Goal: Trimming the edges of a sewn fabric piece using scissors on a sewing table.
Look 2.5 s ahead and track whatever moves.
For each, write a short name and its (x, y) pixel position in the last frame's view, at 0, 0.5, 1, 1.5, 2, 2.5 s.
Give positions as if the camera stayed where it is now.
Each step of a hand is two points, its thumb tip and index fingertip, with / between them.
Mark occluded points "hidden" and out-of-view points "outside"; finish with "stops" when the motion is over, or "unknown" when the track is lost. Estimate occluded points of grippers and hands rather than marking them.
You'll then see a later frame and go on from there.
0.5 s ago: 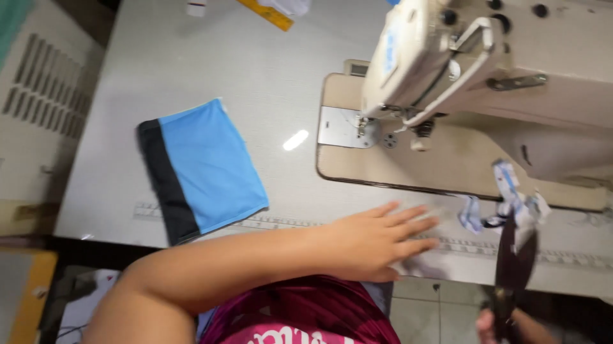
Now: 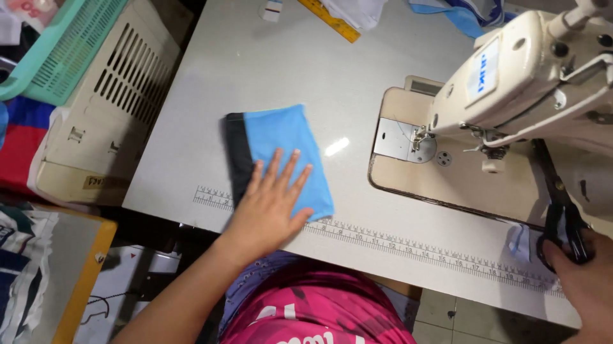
blue and black fabric piece: (278, 162) (304, 181) (303, 180) (299, 182) (305, 184) (303, 187)
left hand: (313, 211)/(311, 166) (340, 167)/(349, 139) (323, 120)/(329, 86) (337, 120)/(335, 119) (337, 121)/(335, 119) (305, 20)/outside
right hand: (547, 242)/(571, 241) (362, 248)/(362, 214) (326, 263)/(332, 216) (329, 254)/(332, 218) (543, 233)/(566, 215) (554, 225)/(565, 207)

